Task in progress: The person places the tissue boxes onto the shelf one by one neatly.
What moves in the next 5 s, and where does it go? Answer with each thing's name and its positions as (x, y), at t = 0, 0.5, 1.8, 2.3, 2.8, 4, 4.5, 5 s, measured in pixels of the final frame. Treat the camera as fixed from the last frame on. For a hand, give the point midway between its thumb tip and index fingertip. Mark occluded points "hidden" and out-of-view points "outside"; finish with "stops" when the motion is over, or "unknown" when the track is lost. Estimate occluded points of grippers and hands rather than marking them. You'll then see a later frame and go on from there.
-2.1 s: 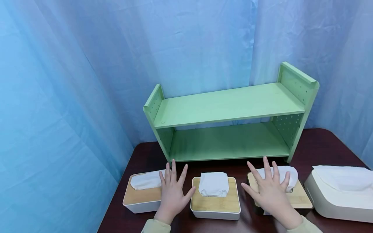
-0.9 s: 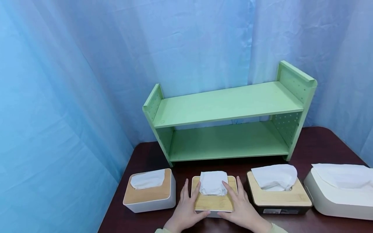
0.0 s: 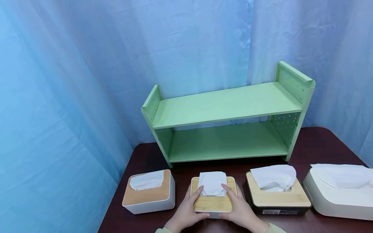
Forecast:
small white tissue box with bamboo lid: (214, 195) (210, 186) (203, 163) (202, 160) (200, 154) (200, 151) (200, 151) (198, 147)
left hand: (210, 197) (207, 189) (200, 166) (199, 163) (197, 158) (197, 162) (200, 173) (198, 165)
right hand: (222, 199) (220, 189) (213, 165) (211, 161) (210, 156) (220, 161) (216, 173) (213, 165)

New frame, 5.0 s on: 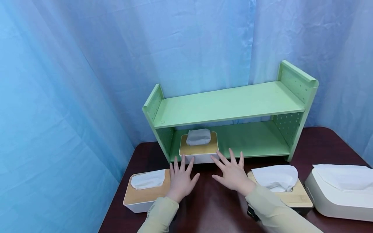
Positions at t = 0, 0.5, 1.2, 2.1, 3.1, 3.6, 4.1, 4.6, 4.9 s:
left hand: (199, 165) (197, 159) (197, 155) (199, 155) (218, 172) (236, 181) (262, 192) (264, 194) (260, 193)
right hand: (214, 165) (213, 158) (211, 155) (215, 153) (243, 170) (274, 175) (291, 181) (289, 182) (285, 185)

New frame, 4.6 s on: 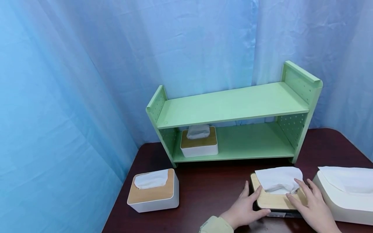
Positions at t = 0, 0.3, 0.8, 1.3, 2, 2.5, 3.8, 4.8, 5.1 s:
black tissue box with wooden lid: (282, 193) (278, 193) (271, 193) (266, 193) (260, 193) (255, 191) (254, 160) (252, 149) (250, 146)
left hand: (267, 196) (263, 194) (256, 193) (251, 195) (246, 196) (242, 195) (242, 165) (239, 150) (238, 149)
right hand: (293, 184) (289, 187) (283, 194) (279, 197) (273, 198) (269, 196) (266, 164) (263, 150) (264, 149)

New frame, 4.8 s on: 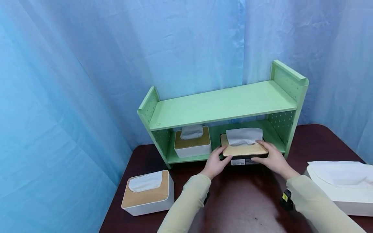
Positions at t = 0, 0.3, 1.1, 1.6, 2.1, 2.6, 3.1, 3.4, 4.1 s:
black tissue box with wooden lid: (244, 147) (243, 145) (243, 144) (242, 140) (241, 136) stops
left hand: (232, 149) (231, 148) (240, 166) unknown
right hand: (256, 148) (256, 147) (257, 161) (254, 153) (252, 148) (251, 149) (252, 161) (252, 168) (254, 180)

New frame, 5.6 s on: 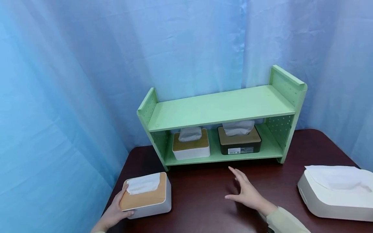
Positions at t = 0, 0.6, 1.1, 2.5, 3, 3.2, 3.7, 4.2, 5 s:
white tissue box with orange wood lid: (145, 194) (150, 194) (159, 192) (189, 190) (195, 190) (200, 190) (211, 190) (215, 190) (215, 190)
left hand: (135, 196) (140, 194) (149, 192) (178, 190) (184, 188) (187, 188) (198, 187) (201, 190) (202, 190)
right hand: (229, 180) (207, 179) (199, 186) (201, 193) (208, 192) (213, 191) (224, 192) (228, 193) (229, 193)

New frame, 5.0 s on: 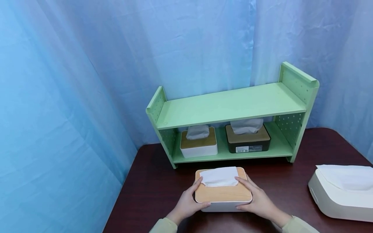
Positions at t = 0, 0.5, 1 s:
white tissue box with orange wood lid: (223, 188) (225, 185) (217, 167)
left hand: (210, 187) (211, 186) (202, 172)
right hand: (237, 191) (240, 190) (235, 173)

